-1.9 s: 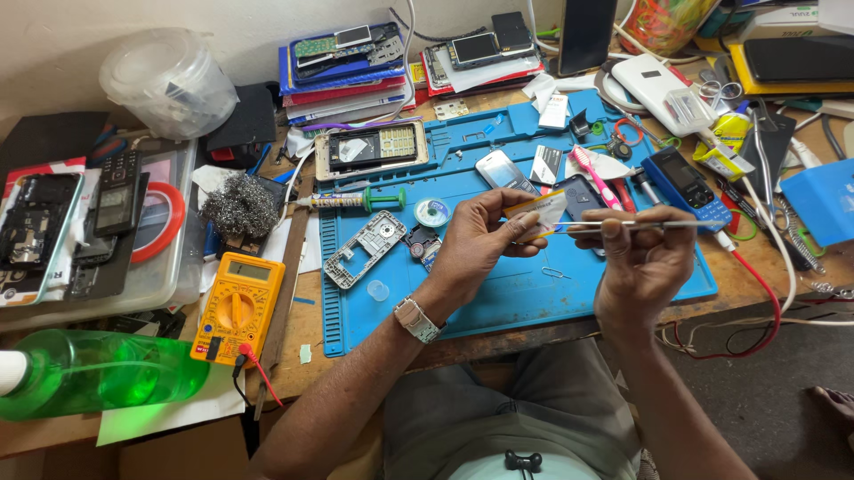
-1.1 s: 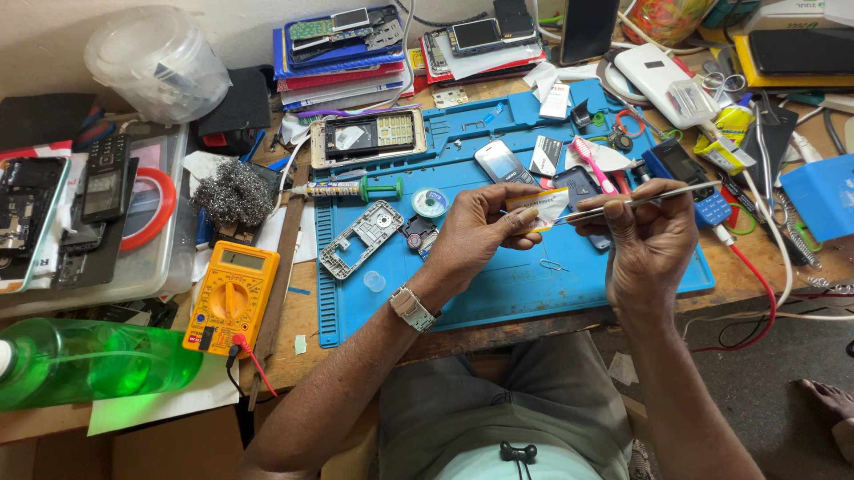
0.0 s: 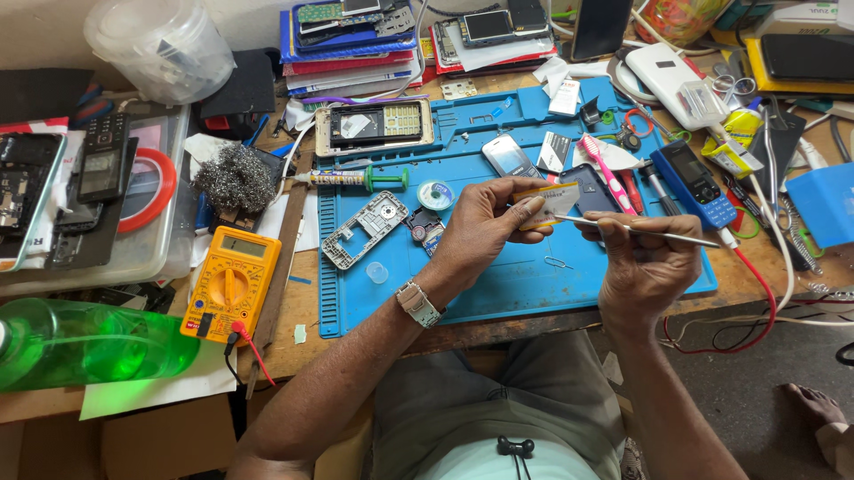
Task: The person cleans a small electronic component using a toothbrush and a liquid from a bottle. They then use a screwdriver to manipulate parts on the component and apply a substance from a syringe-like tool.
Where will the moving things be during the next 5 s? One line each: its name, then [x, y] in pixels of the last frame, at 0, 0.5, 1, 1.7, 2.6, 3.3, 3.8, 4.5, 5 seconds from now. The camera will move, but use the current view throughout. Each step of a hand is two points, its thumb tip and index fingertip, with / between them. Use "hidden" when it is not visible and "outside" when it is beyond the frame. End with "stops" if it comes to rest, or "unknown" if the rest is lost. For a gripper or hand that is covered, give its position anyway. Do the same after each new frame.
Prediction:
small white and yellow packet: [548, 204] [547, 203] [551, 202] [548, 200] [551, 204] [552, 204] [552, 204] [528, 192] [483, 216]
metal tweezers: [638, 231] [630, 223] [625, 211] [626, 214] [620, 215] [618, 218] [616, 218] [638, 221] [608, 250]
left hand: [537, 198]/[553, 187] [538, 198]/[549, 186] [542, 205]/[555, 181] [538, 204]/[549, 182] [539, 205]/[554, 186] [538, 204]/[553, 183] [545, 207]/[557, 183] [514, 194]/[523, 166] [500, 199]/[491, 182]
right hand: [608, 219]/[635, 226] [608, 212]/[636, 222] [615, 197]/[639, 203] [622, 203]/[648, 204] [624, 212]/[647, 210] [617, 214]/[642, 209] [617, 208]/[639, 207] [631, 202]/[659, 210] [606, 230]/[631, 242]

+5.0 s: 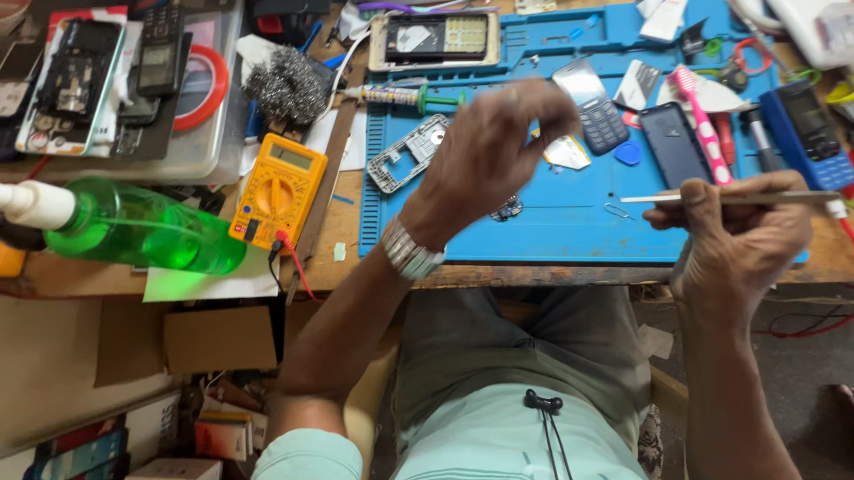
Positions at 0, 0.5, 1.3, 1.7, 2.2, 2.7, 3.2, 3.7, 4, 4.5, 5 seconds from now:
metal tweezers: [731, 197] [645, 232] [678, 176] stops
phone circuit board: [504, 207] [504, 207] [504, 207] [504, 207] [504, 207] [504, 207] [477, 177] [528, 206] stops
left hand: [578, 126]/[572, 101] [526, 239]/[527, 236] [523, 229]/[523, 242] [528, 232]/[525, 241] [531, 236]/[529, 240] [527, 233]/[523, 237] [410, 227]/[418, 234] [459, 233]/[457, 240] [518, 213]/[507, 217] [544, 171]/[527, 175] [563, 166]/[542, 175]
right hand: [699, 179]/[726, 198] [616, 225]/[642, 229] [628, 206]/[631, 194] [550, 240]/[543, 241] [547, 236]/[543, 243] [547, 245]/[543, 247] [488, 213]/[501, 172] [572, 210]/[572, 167] [622, 229]/[626, 215] [637, 236]/[641, 231] [642, 222]/[646, 213]

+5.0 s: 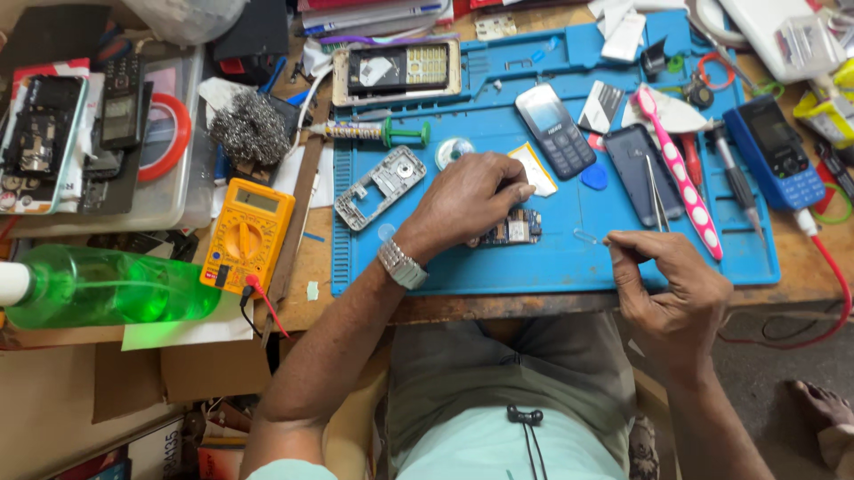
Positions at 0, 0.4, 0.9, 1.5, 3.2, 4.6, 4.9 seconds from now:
left hand: [535, 188]/[515, 197] [531, 185]/[520, 194] [527, 200]/[530, 189] [517, 200]/[511, 194] [524, 208]/[523, 200] stops
right hand: [616, 243]/[618, 235] [540, 198]/[540, 190] [545, 206]/[541, 213] [729, 275]/[743, 277] outside outside outside

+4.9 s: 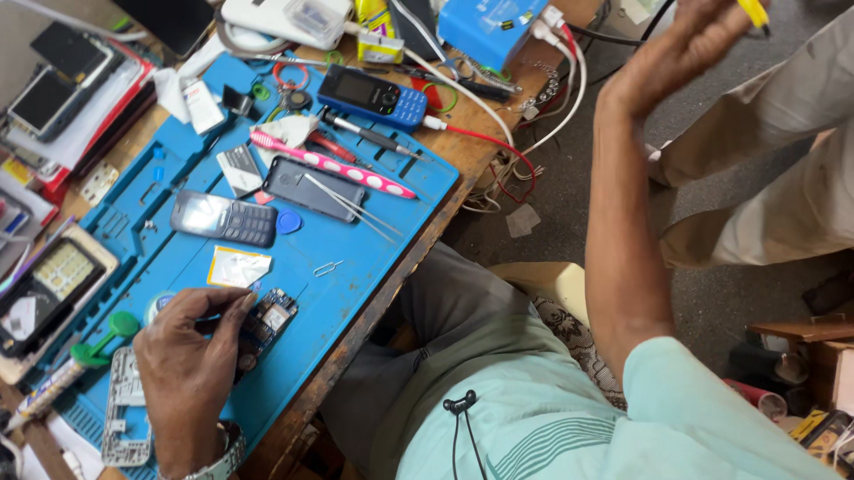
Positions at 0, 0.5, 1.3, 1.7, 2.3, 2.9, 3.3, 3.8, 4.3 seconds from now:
phone circuit board: [266, 323] [266, 323] [266, 323] [266, 323] [266, 323] [266, 323] [266, 323] [243, 314] [250, 330]
yellow soldering iron: [754, 13] hidden hidden hidden hidden [372, 205] [290, 250] [267, 274] [263, 287]
left hand: [248, 298]/[241, 291] [249, 299]/[241, 292] [258, 296]/[252, 290] [262, 274]/[255, 274] [259, 291]/[251, 294] [248, 289]/[247, 285] [202, 295]/[189, 292] [212, 358]/[200, 358] [230, 360]/[212, 361]

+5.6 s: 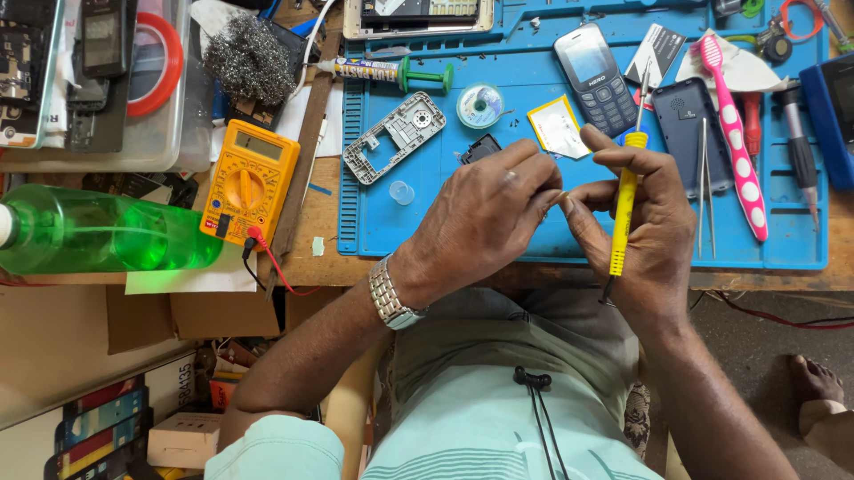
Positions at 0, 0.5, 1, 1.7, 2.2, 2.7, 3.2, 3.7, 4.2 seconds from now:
yellow soldering iron: [630, 180] [677, 203] outside outside hidden hidden hidden hidden hidden
left hand: [557, 199]/[546, 187] [542, 196]/[527, 189] [441, 247]/[436, 242] [389, 211]/[396, 202] [470, 228]/[467, 227] [499, 249]/[503, 237] [503, 265]/[505, 253] [481, 255]/[463, 250] [356, 151]/[360, 105]
right hand: [568, 201]/[602, 162] [620, 205]/[658, 179] outside outside unknown

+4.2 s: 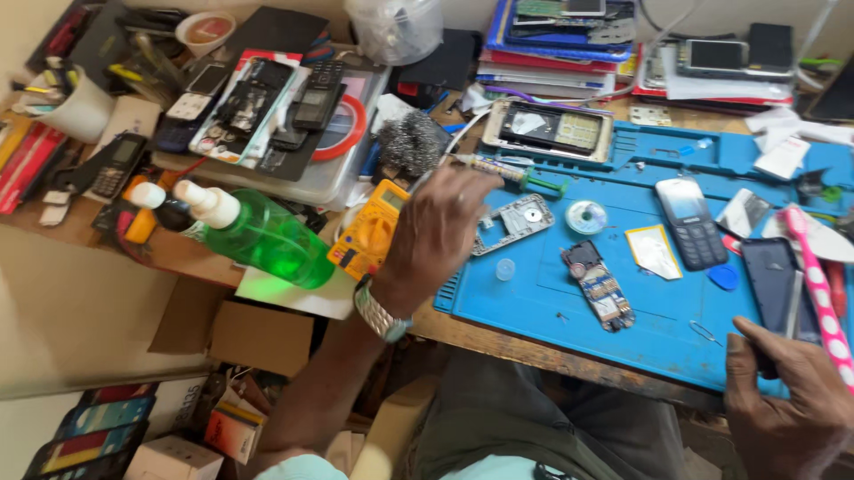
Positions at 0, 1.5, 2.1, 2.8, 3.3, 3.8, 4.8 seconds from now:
pink toothbrush: [817, 287] hidden [650, 283] [242, 181] [245, 195] [272, 218] [686, 406]
left hand: [478, 205]/[499, 174] [301, 288]/[237, 273] [290, 232]/[207, 210] [266, 192]/[172, 149] [270, 196]/[169, 165] [266, 202]/[175, 168] [535, 296]/[574, 275]
right hand: [742, 349]/[746, 333] [651, 294]/[658, 280] [660, 320]/[663, 262] [271, 219]/[255, 172] [266, 215]/[245, 171] [271, 213]/[252, 183] [675, 430]/[693, 391]

